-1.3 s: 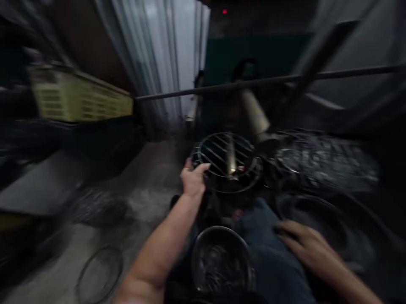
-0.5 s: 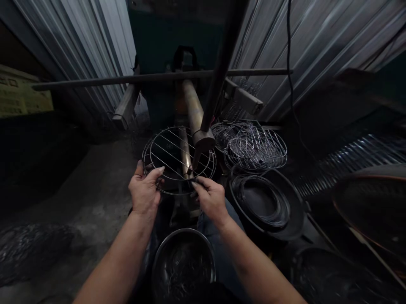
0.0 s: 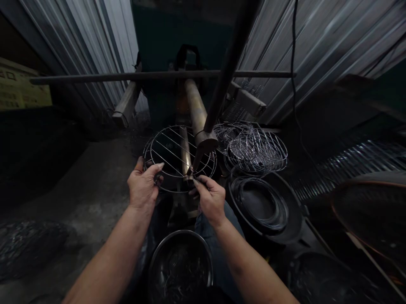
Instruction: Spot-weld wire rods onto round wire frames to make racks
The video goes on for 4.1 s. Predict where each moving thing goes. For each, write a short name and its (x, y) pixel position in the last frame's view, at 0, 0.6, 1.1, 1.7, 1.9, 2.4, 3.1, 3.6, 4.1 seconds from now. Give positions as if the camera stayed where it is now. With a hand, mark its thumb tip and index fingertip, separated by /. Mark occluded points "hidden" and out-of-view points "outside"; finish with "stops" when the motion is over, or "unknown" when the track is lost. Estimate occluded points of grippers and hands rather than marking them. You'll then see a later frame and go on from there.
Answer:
round wire rack: (180, 158) (180, 160) (177, 161) (175, 161) (177, 161) (173, 164) (166, 165) (179, 160) (180, 160)
small bent wire piece: hidden hidden hidden hidden hidden (188, 272) (182, 181) (192, 177) (193, 175)
left hand: (164, 164)/(150, 156) (164, 161)/(152, 158) (162, 163)/(149, 162) (145, 152)/(136, 151) (154, 152)/(146, 147) (134, 160)/(138, 162) (129, 171)/(136, 170) (144, 165)/(148, 172) (147, 162)/(150, 170)
right hand: (194, 180)/(192, 179) (193, 176)/(191, 177) (196, 195)/(192, 190) (191, 285)/(184, 277) (194, 279)/(183, 277) (190, 270)/(185, 271) (182, 186)/(180, 185) (194, 181)/(192, 182) (195, 177)/(193, 178)

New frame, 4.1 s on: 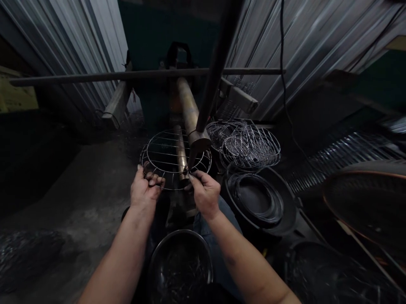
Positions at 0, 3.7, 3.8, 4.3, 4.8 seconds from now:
small bent wire piece: hidden (200, 200) (193, 186) (188, 175) (189, 176)
left hand: (142, 164)/(145, 172) (139, 170)/(144, 170) (142, 166)/(147, 166) (147, 165)/(152, 164) (149, 167)/(154, 169)
right hand: (191, 176)/(189, 177) (199, 198)/(198, 193) (197, 187)/(195, 186) (189, 176)/(186, 175) (191, 179)/(189, 181)

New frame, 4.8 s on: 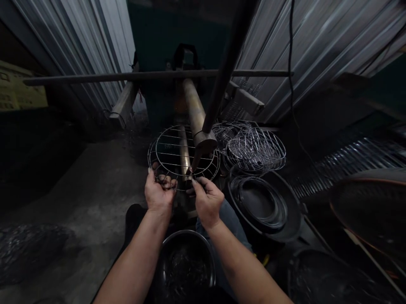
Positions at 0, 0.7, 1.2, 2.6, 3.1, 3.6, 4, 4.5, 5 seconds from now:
round wire rack: (184, 157) (183, 159) (183, 158) (200, 157) (196, 186) (186, 189) (187, 184) (192, 186) (189, 182)
left hand: (152, 167)/(158, 169) (152, 166)/(157, 167) (151, 165)/(157, 166) (176, 169)/(183, 155) (173, 206)/(184, 186) (178, 202)/(180, 190) (181, 198)/(181, 186) (189, 199)/(186, 186) (191, 197)/(183, 185)
right hand: (194, 181)/(192, 182) (192, 179)/(190, 180) (191, 182)/(190, 180) (218, 165)/(218, 162) (222, 186)/(217, 180) (216, 199)/(211, 194) (213, 193)/(210, 187) (216, 191)/(215, 186) (208, 181)/(206, 178)

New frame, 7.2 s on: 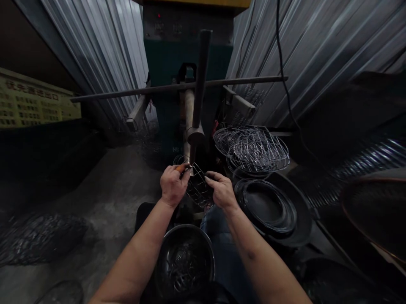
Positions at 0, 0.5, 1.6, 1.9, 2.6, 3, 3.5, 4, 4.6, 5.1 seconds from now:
left hand: (190, 169)/(190, 166) (187, 169)/(188, 168) (189, 184)/(181, 175) (190, 184)/(182, 177) (190, 183)/(183, 180) (189, 181)/(188, 182) (186, 182)/(187, 185) (186, 180)/(188, 185) (181, 180)/(191, 186) (199, 194)/(182, 176)
right hand: (205, 178)/(204, 175) (202, 179)/(202, 176) (206, 181)/(206, 178) (206, 178)/(207, 176) (209, 179)/(209, 176) (200, 167)/(200, 169) (204, 173)/(205, 170) (206, 171)/(206, 171) (193, 165)/(195, 166) (218, 186)/(218, 181)

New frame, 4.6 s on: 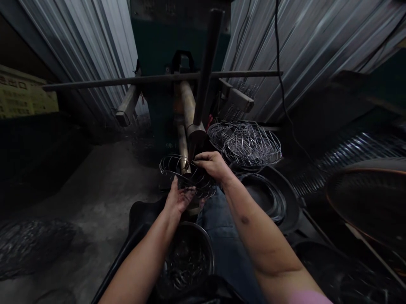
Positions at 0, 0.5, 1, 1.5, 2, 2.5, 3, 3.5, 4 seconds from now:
left hand: (177, 177)/(188, 183) (197, 191)/(179, 174) unknown
right hand: (192, 162)/(193, 163) (217, 183)/(216, 177) (212, 181)/(212, 178) (211, 180)/(212, 176) (202, 170)/(202, 166) (205, 171)/(205, 171) (207, 170)/(206, 168) (198, 164)/(198, 163) (203, 166)/(202, 164)

